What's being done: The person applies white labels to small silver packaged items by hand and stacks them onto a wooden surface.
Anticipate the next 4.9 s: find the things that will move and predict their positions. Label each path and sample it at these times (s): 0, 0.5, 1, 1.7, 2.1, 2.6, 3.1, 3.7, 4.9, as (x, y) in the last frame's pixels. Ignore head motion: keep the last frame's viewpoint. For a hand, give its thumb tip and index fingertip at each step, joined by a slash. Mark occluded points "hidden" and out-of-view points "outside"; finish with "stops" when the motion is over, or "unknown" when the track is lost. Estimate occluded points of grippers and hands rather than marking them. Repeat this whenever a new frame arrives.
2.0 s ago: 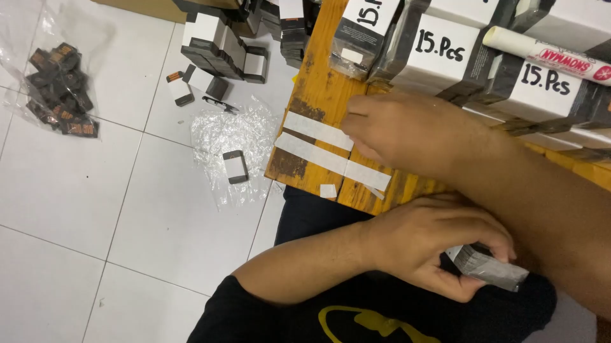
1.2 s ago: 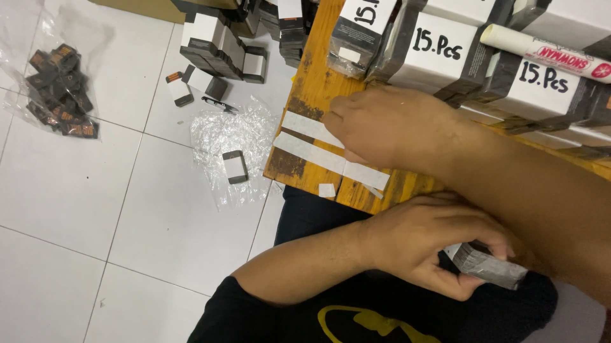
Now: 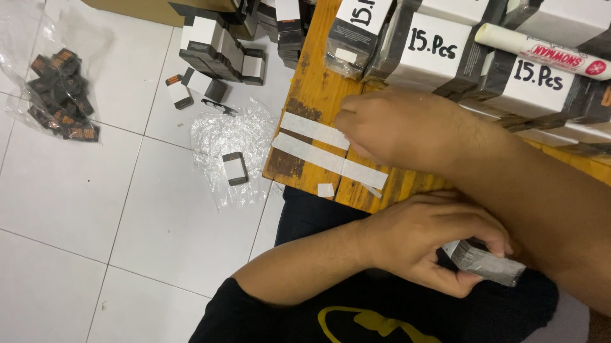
silver plastic-wrapped pack: (484, 262) (485, 262) (486, 264) (490, 260) (493, 260) (498, 258) (499, 256) (504, 255) (525, 230)
small white label: (344, 142) (344, 142) (344, 142) (346, 141) (351, 141) (527, 239) (500, 246) (500, 237) hidden
left hand: (479, 275)/(497, 252) (479, 277)/(498, 249) (483, 278)/(500, 252) (487, 277)/(506, 252) (492, 275)/(512, 251) (490, 276)/(518, 250) (495, 275)/(515, 240) (496, 274)/(501, 229) (510, 249)/(538, 211)
right hand: (353, 139)/(367, 139) (351, 152)/(357, 134) (350, 140)/(348, 136) (348, 139)/(351, 137) (360, 132)/(361, 138) (538, 247)/(542, 244) (517, 246)/(507, 253) (501, 245)/(514, 247) (522, 272)/(510, 185)

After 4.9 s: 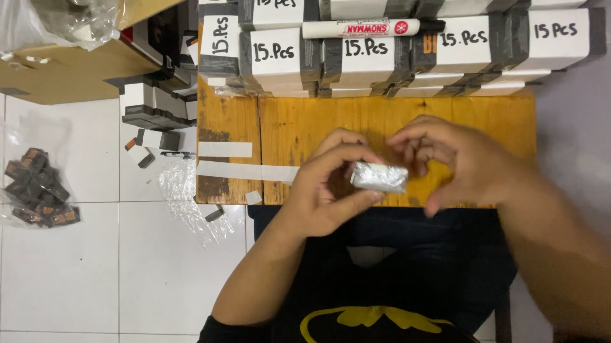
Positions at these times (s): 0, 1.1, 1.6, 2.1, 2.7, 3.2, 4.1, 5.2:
silver plastic-wrapped pack: (379, 177) (421, 157) (415, 169) (408, 171) (398, 163) (398, 168) (399, 166) (412, 170)
left hand: (377, 197)/(380, 158) (408, 182)/(406, 139) (409, 189)/(406, 151) (403, 190)/(401, 154) (396, 184)/(390, 147) (395, 188)/(391, 153) (395, 184)/(390, 146) (399, 190)/(386, 174)
right hand: (425, 214)/(395, 142) (404, 182)/(422, 139) (446, 176)/(440, 137) (409, 151)/(399, 132) (410, 157)/(417, 142) (399, 158)/(396, 157) (409, 196)/(412, 123) (415, 184)/(438, 167)

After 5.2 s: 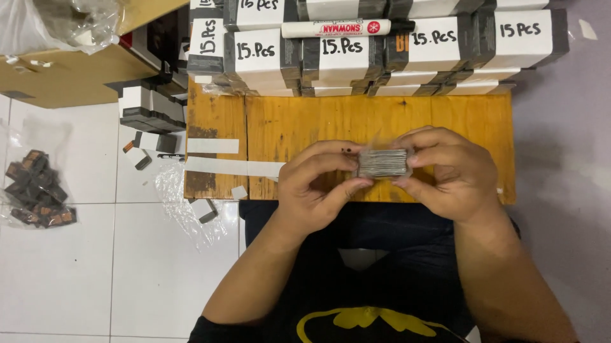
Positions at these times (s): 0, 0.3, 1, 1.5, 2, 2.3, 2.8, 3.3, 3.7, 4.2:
silver plastic-wrapped pack: (384, 163) (383, 163) (385, 165) (388, 164) (389, 164) (387, 162) (380, 168) (378, 173) stops
left hand: (368, 180)/(356, 165) (372, 177)/(371, 166) (378, 179)/(383, 167) (383, 182)/(385, 172) (390, 175)/(389, 170) (375, 178)/(378, 163) (376, 184)/(369, 159) (371, 190)/(360, 155) (373, 193)/(364, 158) (373, 188)/(371, 163)
right hand: (392, 179)/(410, 161) (393, 178)/(402, 165) (394, 177)/(396, 167) (394, 173)/(399, 158) (391, 168)/(398, 168) (392, 183)/(424, 136) (392, 187)/(420, 145) (397, 171)/(377, 126) (381, 155)/(378, 159) (386, 152)/(393, 153)

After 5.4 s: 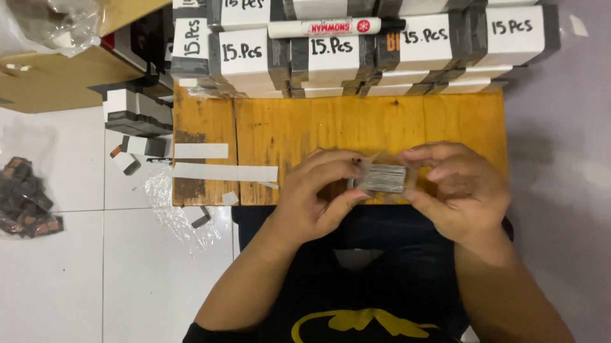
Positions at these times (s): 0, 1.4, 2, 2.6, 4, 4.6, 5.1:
silver plastic-wrapped pack: (384, 178) (383, 176) (382, 176) (380, 179) (386, 161) (388, 152) (392, 156)
left hand: (365, 193)/(359, 173) (379, 190)/(383, 174) (383, 192)/(386, 173) (388, 210)/(386, 177) (391, 192)/(363, 148) (372, 170)/(381, 155) (388, 180)/(393, 158)
right hand: (406, 189)/(426, 170) (399, 188)/(397, 180) (388, 192)/(390, 180) (387, 196)/(388, 178) (391, 180)/(429, 131) (398, 167)/(413, 149) (399, 166)/(410, 146)

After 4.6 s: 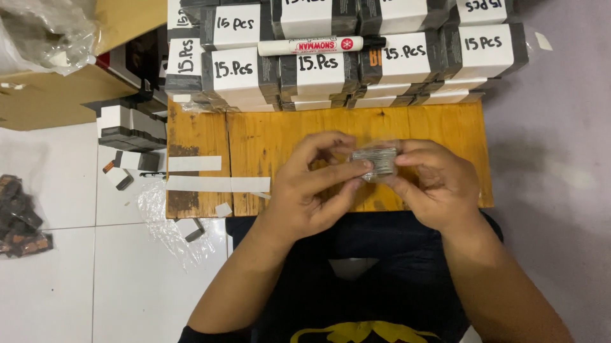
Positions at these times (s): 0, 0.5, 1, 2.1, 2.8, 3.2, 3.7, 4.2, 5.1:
silver plastic-wrapped pack: (375, 161) (379, 165) (380, 167) (382, 175) (385, 173) (385, 177) (390, 187) stops
left hand: (360, 179)/(368, 165) (375, 188)/(378, 167) (373, 187)/(378, 181) (376, 190)/(377, 168) (377, 189)/(385, 180) (388, 202)/(384, 181) (388, 206)/(392, 198) (390, 199)/(363, 181) (389, 181)/(391, 180)
right hand: (386, 176)/(399, 158) (387, 175)/(396, 155) (385, 178)/(394, 161) (387, 197)/(385, 175) (388, 190)/(386, 181) (387, 182)/(392, 172) (394, 202)/(395, 191) (396, 196)/(403, 148) (393, 181)/(393, 171)

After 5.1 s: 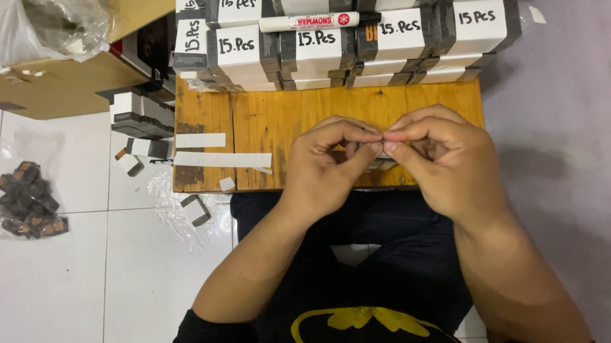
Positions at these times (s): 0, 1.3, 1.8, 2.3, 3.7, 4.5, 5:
silver plastic-wrapped pack: (381, 155) (374, 155) (372, 154) (381, 149) (365, 150) (347, 154) (163, 133)
left hand: (381, 145)/(381, 142) (375, 156)/(379, 146) (380, 160)/(379, 144) (373, 156)/(374, 146) (371, 177)/(369, 153) (356, 174)/(360, 162) (177, 131)/(145, 123)
right hand: (385, 146)/(385, 136) (383, 152)/(389, 146) (383, 148)/(386, 147) (392, 160)/(383, 144) (374, 140)/(372, 140) (387, 126)/(385, 106) (260, 136)/(259, 134)

